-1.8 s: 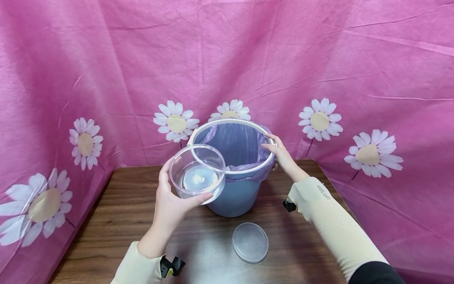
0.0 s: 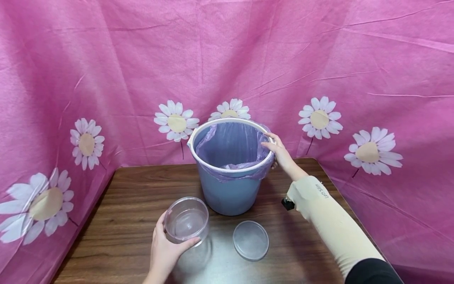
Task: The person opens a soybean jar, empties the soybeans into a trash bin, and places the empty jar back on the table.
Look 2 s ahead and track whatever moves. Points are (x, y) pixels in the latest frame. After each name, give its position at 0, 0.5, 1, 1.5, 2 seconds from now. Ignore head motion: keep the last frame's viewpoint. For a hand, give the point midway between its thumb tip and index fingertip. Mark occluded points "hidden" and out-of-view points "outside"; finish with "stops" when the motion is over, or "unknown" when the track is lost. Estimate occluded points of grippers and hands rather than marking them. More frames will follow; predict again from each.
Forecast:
clear round plastic jar: (187, 222) (193, 228) (197, 230) stops
left hand: (186, 227) (192, 235) (196, 237) stops

